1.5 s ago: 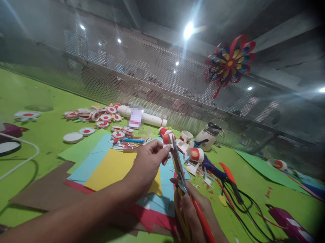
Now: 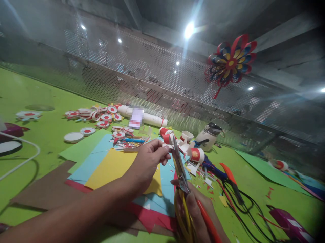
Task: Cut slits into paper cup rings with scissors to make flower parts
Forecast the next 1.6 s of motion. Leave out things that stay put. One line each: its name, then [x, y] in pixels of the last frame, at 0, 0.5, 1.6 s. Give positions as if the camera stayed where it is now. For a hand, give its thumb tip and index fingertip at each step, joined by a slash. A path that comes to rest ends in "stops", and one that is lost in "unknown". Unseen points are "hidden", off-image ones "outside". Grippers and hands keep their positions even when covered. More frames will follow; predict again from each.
scissors with red and yellow handles: [184, 185] [199, 175] [204, 176]
small white paper cup piece: [168, 146] [178, 164] [182, 170]
left hand: [170, 146]/[169, 153] [179, 165]/[176, 169] [184, 167]/[179, 174]
right hand: [185, 190]/[171, 187] [190, 183]/[185, 183] [193, 182]/[189, 171]

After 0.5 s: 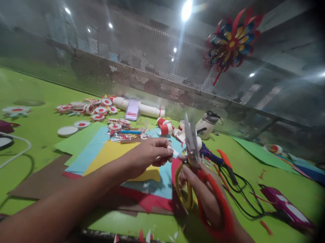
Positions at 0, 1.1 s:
small white paper cup piece: [173, 152] [178, 157]
right hand: [185, 169]/[181, 169] [188, 168]/[184, 158]

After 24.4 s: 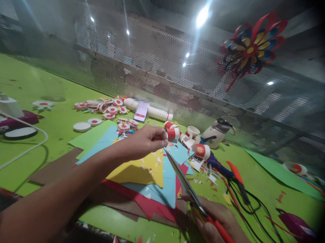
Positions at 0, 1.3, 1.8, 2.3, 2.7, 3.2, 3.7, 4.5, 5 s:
scissors with red and yellow handles: [197, 205] [197, 204] [195, 199] [194, 195] [190, 192] [194, 192] [192, 188] [191, 178] [186, 155]
left hand: [169, 144]/[165, 148] [169, 144]/[165, 148] [168, 142]/[164, 143] [167, 139]/[163, 142] [167, 144]/[163, 147] [150, 156]/[148, 157] [146, 155]/[146, 160] [149, 136]/[149, 134] [149, 139]/[153, 129]

